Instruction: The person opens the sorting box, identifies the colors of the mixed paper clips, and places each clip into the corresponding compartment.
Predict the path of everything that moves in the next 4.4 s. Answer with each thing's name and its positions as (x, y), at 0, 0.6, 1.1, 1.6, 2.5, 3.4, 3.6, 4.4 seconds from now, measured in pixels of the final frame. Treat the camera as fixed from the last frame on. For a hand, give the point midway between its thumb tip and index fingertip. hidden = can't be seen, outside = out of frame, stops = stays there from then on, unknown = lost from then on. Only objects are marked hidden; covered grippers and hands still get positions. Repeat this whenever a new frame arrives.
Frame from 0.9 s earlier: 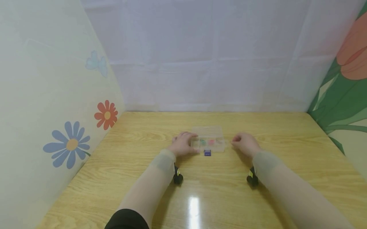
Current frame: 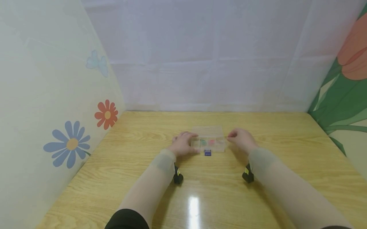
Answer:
small paper clip: (225, 138) (222, 136) (219, 136) (218, 137) (217, 138) hidden hidden hidden
right hand: (222, 138) (218, 137) (216, 137) (214, 138) (213, 139) (212, 139) (212, 141) (218, 147)

